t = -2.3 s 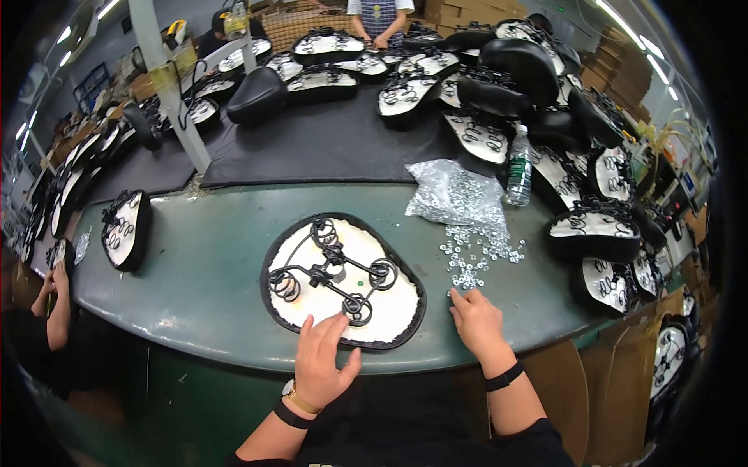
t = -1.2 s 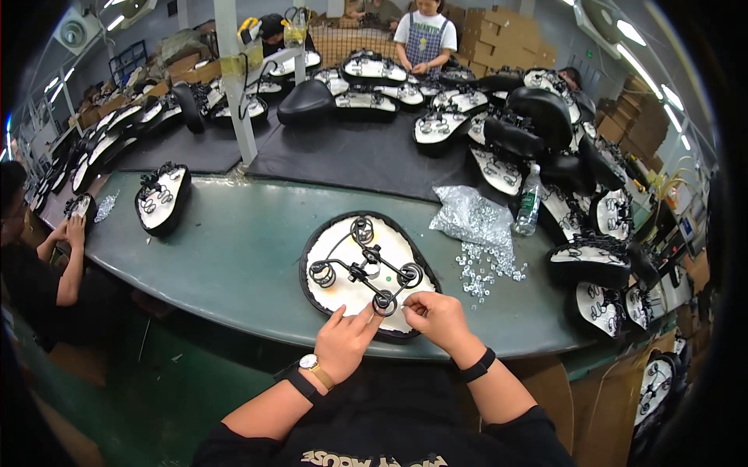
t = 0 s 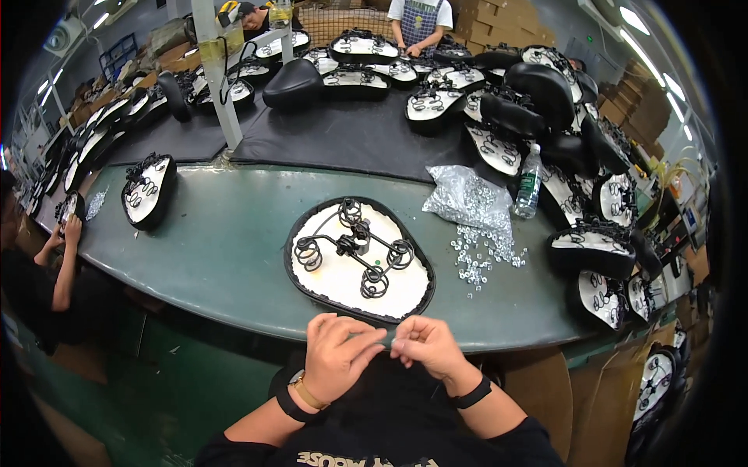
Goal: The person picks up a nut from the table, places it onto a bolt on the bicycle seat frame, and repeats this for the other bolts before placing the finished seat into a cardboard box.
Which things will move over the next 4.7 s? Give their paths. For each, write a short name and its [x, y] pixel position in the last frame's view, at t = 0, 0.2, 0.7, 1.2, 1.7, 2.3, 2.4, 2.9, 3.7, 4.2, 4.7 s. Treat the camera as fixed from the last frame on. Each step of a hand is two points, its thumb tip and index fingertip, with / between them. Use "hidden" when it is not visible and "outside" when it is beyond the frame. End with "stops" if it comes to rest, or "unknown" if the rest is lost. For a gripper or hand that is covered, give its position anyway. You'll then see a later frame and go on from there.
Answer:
small silver nut: [392, 343] [381, 346] [357, 322] hidden hidden hidden hidden [367, 337] hidden hidden hidden
left hand: [375, 345]/[379, 334] [374, 352]/[381, 344] [361, 328]/[356, 320] [367, 336]/[370, 325] [368, 340]/[371, 330] [364, 357]/[372, 362] [369, 363]/[376, 366] [360, 340]/[362, 332] [359, 291]/[362, 288] stops
right hand: [391, 340]/[394, 338] [380, 347]/[381, 349] [383, 320]/[388, 320] [395, 311]/[403, 325] [410, 319]/[406, 328] [373, 362]/[368, 352] [376, 366]/[372, 357] [388, 342]/[384, 334] [384, 313]/[383, 298] stops

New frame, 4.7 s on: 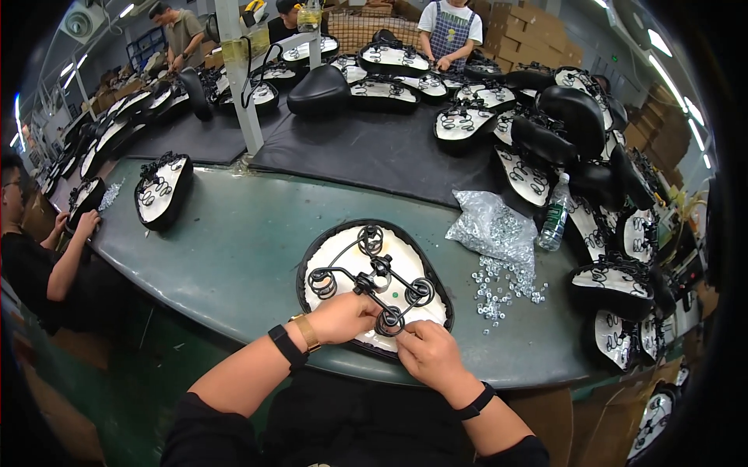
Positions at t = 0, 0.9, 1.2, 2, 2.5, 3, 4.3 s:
bicycle seat with white underside and black springs: [374, 287] [374, 287] [374, 287] [374, 287] [373, 293] [388, 299] [390, 295]
small silver nut: [486, 332] [486, 332] [486, 332] [486, 332] [486, 331] [469, 350] hidden
left hand: [373, 323]/[374, 319] [394, 382]/[382, 332] [387, 370]/[374, 325] [344, 360]/[327, 332] [330, 314]/[333, 292] [333, 269]/[335, 257] [383, 370]/[385, 333]
right hand: [400, 343]/[394, 334] [399, 342]/[397, 336] [400, 345]/[397, 338] [391, 349]/[397, 341] [486, 343]/[488, 330] [470, 354]/[471, 349] [406, 338]/[406, 330]

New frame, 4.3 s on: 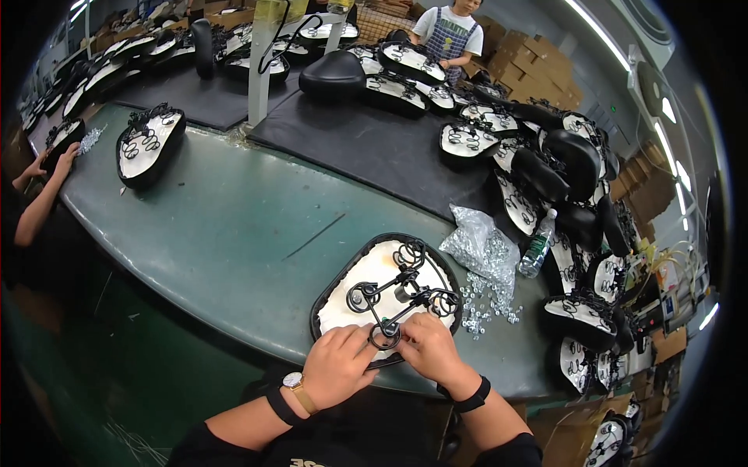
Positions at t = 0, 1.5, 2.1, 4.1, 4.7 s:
bicycle seat with white underside and black springs: [387, 299] [387, 299] [387, 299] [376, 278] [382, 277]
left hand: [371, 373]/[380, 337] [370, 366]/[365, 360] [370, 374]/[369, 339] [345, 337]/[351, 301] [344, 334]/[347, 294]
right hand: [395, 343]/[396, 335] [399, 359]/[399, 349] [399, 344]/[402, 337] [353, 339]/[362, 310] [377, 339]/[377, 328]

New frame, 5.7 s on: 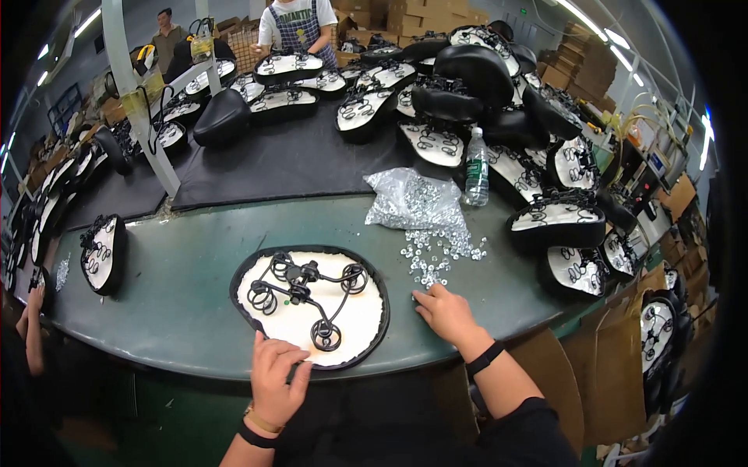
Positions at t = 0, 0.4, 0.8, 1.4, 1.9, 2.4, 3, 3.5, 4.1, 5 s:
bicycle seat with white underside and black springs: [310, 306] [310, 306] [310, 306] [310, 306] [310, 306] [310, 306] [310, 306] [310, 306] [310, 306] [299, 279]
small silver nut: [414, 298] [381, 330] hidden hidden hidden hidden hidden hidden hidden hidden
left hand: [313, 365]/[306, 357] [334, 372]/[318, 344] [340, 378]/[328, 344] [338, 375]/[323, 350] [301, 345]/[297, 322] [327, 356]/[303, 323] [320, 349]/[302, 319] [315, 356]/[294, 316] [309, 353]/[290, 316] [309, 349]/[289, 322]
right hand: [420, 309]/[419, 299] [385, 337]/[382, 328] [348, 348]/[348, 340] [346, 350]/[342, 340] [311, 350]/[308, 320] [311, 344]/[307, 320] [311, 346]/[313, 323] [311, 352]/[302, 321] [307, 348]/[302, 320] [344, 299]/[354, 290]

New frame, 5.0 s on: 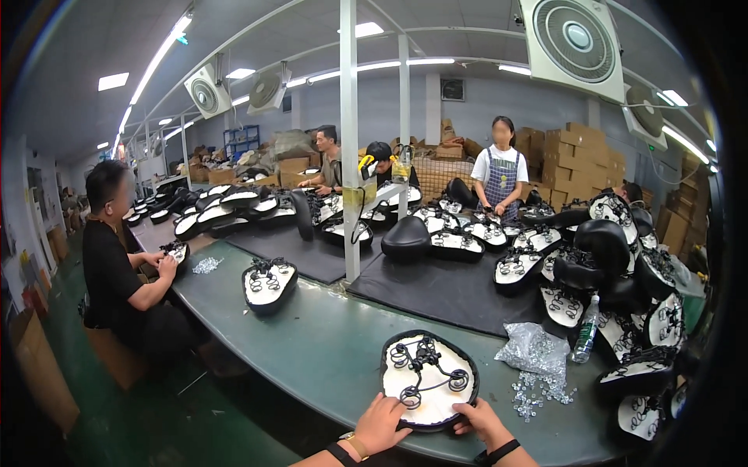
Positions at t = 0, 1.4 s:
left hand: [408, 430]/[408, 404] [376, 443]/[382, 434]

